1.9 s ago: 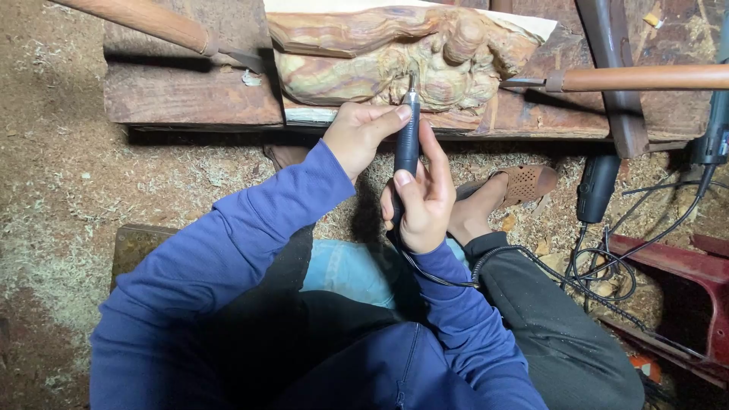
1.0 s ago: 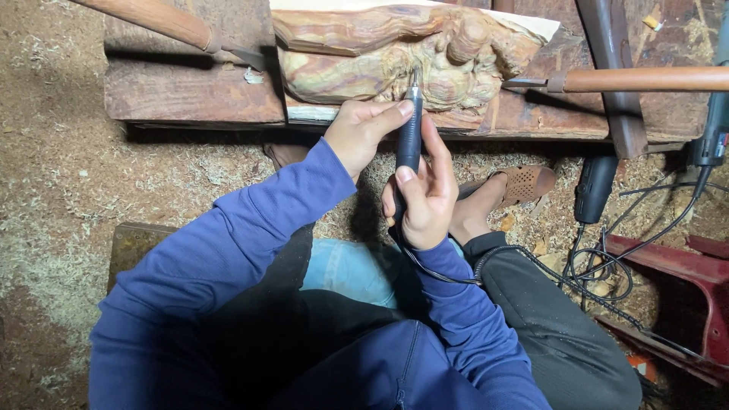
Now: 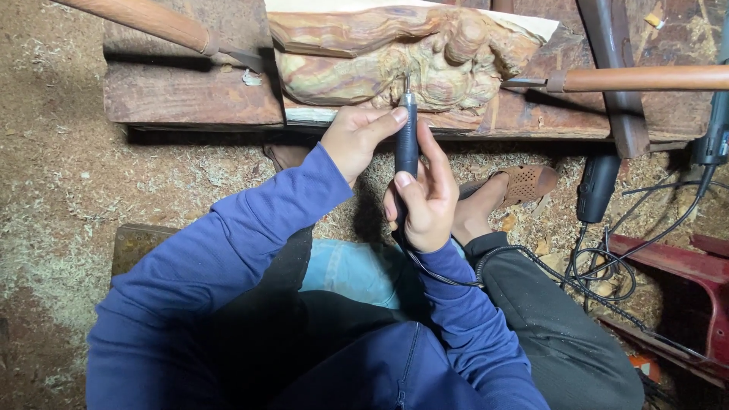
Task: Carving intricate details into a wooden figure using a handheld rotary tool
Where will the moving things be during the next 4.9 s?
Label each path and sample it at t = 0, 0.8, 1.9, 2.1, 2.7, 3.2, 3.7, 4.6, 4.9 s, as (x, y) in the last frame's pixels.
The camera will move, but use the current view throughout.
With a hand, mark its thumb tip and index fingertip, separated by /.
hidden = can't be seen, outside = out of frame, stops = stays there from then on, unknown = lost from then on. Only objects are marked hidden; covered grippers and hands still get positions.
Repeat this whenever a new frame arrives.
black pen-style rotary tool: (406, 149) (408, 150) (403, 148) (402, 141) (403, 148) (407, 147) (211, 238) (177, 259) (314, 187)
left hand: (405, 115)/(414, 117) (409, 115)/(415, 124) (398, 108)/(408, 110) (398, 106)/(408, 107) (397, 115)/(407, 116) (401, 111)/(411, 115) (177, 236)/(199, 201) (144, 256)/(160, 234) (308, 164)/(315, 169)
right hand: (402, 174)/(424, 124) (407, 173)/(431, 125) (400, 175)/(420, 125) (398, 169)/(419, 115) (399, 175)/(419, 127) (404, 174)/(425, 123) (227, 268)/(197, 219) (197, 287)/(161, 243) (314, 212)/(317, 160)

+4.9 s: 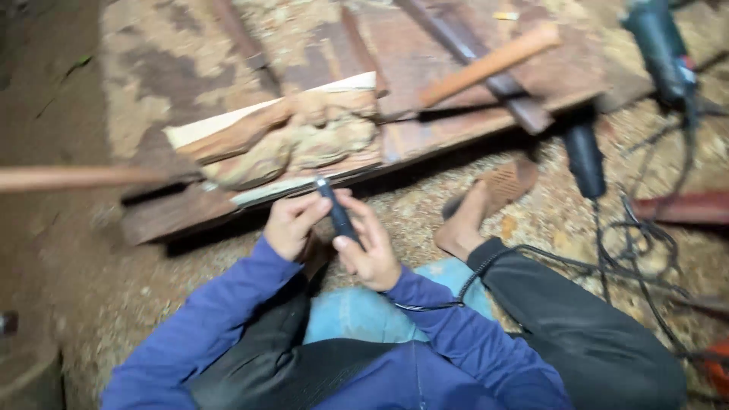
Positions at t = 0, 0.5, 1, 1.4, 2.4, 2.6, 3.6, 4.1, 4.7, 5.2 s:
black pen-style rotary tool: (339, 216) (396, 186) (403, 189) (400, 190) stops
left hand: (334, 197)/(340, 202) (394, 163)/(400, 159) (401, 168)/(407, 164) (398, 169)/(404, 166) (396, 175)/(403, 170) stops
right hand: (339, 238)/(343, 196) (389, 211)/(407, 166) (395, 213)/(415, 169) (391, 210)/(411, 166) (390, 214)/(410, 172) (390, 214)/(409, 173) (389, 212)/(411, 170) (389, 213)/(411, 171) (387, 213)/(409, 171) (387, 215)/(405, 173)

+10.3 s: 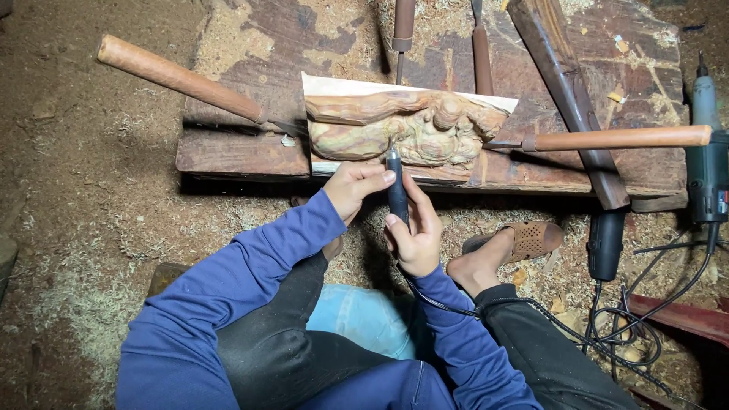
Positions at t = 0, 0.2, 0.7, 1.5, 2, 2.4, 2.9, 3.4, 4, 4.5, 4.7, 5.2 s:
left hand: (394, 177)/(401, 174) (395, 176)/(402, 174) (396, 174)/(402, 172) (394, 180)/(401, 176) (395, 177)/(401, 171) (396, 183)/(404, 181) (396, 181)/(401, 184) (396, 182)/(401, 185) (397, 181)/(397, 191) stops

